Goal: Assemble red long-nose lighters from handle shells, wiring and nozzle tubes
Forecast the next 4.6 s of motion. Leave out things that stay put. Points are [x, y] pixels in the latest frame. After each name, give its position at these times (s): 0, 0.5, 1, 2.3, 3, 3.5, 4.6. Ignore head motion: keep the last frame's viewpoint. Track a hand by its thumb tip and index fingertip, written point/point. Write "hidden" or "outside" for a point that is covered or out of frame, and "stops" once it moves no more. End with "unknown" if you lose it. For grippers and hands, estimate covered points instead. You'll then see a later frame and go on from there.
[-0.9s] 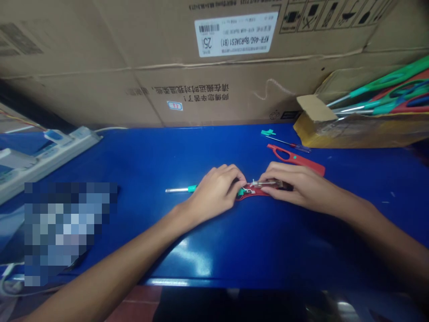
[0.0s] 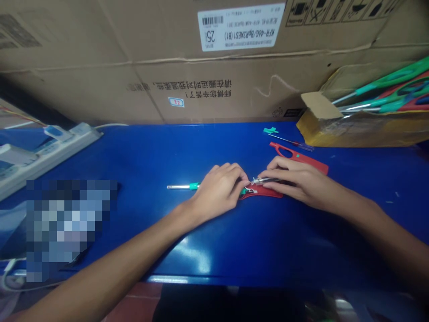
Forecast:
left hand: [246, 180]/[245, 185] [247, 180]/[245, 185] [248, 179]/[245, 185] [245, 180]/[244, 184] [245, 180]/[244, 184] [250, 200]/[245, 183] [250, 197]/[243, 185]

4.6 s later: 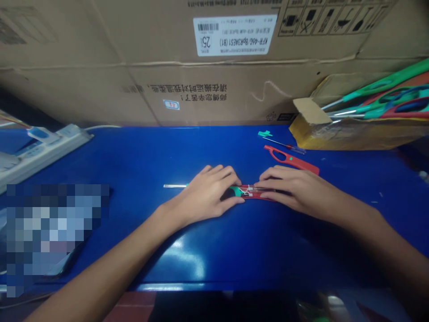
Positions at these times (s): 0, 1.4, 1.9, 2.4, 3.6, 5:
red long-nose lighter body with metal nozzle: [243, 191] [254, 185] [254, 183] [257, 185] [232, 186] [233, 186]
red handle shell half: [292, 160] [289, 166] [290, 169] [290, 168] [244, 186] [244, 185]
small translucent gas cartridge: [267, 190] [264, 181] hidden hidden hidden hidden
left hand: [246, 199]/[239, 187] [260, 209]/[264, 179] [262, 204]/[263, 179] [262, 208]/[269, 179] [220, 186]/[222, 182] [215, 184]/[217, 182]
right hand: [265, 193]/[254, 190] [294, 172]/[290, 162] [273, 195]/[262, 182] [289, 174]/[284, 156] [253, 191]/[238, 183] [251, 189]/[240, 176]

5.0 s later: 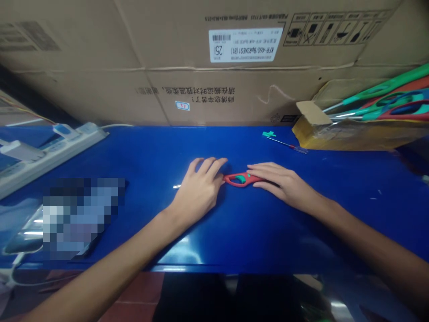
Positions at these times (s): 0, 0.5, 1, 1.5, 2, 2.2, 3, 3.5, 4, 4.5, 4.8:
red long-nose lighter body with metal nozzle: [239, 181] [242, 182] [247, 179] [263, 174] [254, 160] [249, 164] [251, 166] [243, 159] [232, 155] [226, 154] [222, 152]
red handle shell half: [250, 179] [247, 182] [253, 180] [273, 178] [269, 166] [264, 170] [266, 171] [255, 167] [230, 164] [226, 169] [226, 167]
left hand: [222, 178]/[223, 177] [240, 184]/[246, 169] [237, 180]/[244, 175] [256, 185]/[266, 168] [217, 134]/[219, 136] [218, 135]/[217, 151] [234, 157]/[239, 156] [255, 172]/[259, 162] [246, 161]/[247, 170] [229, 152]/[243, 161] [224, 150]/[239, 156]
right hand: [256, 184]/[246, 172] [251, 187]/[245, 178] [259, 185]/[251, 178] [273, 185]/[266, 175] [275, 177]/[269, 179] [274, 181]/[269, 170] [273, 183]/[268, 174] [263, 181]/[258, 189] [375, 200]/[372, 191] [372, 198]/[370, 199] [385, 191]/[379, 191]

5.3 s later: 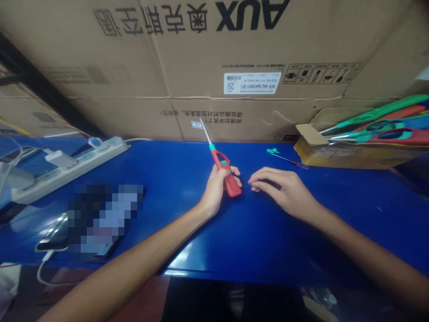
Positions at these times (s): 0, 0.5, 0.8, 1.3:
left hand: [231, 167]/[231, 165] [240, 170]/[241, 166] [241, 170]/[240, 165] [243, 173]/[241, 165]

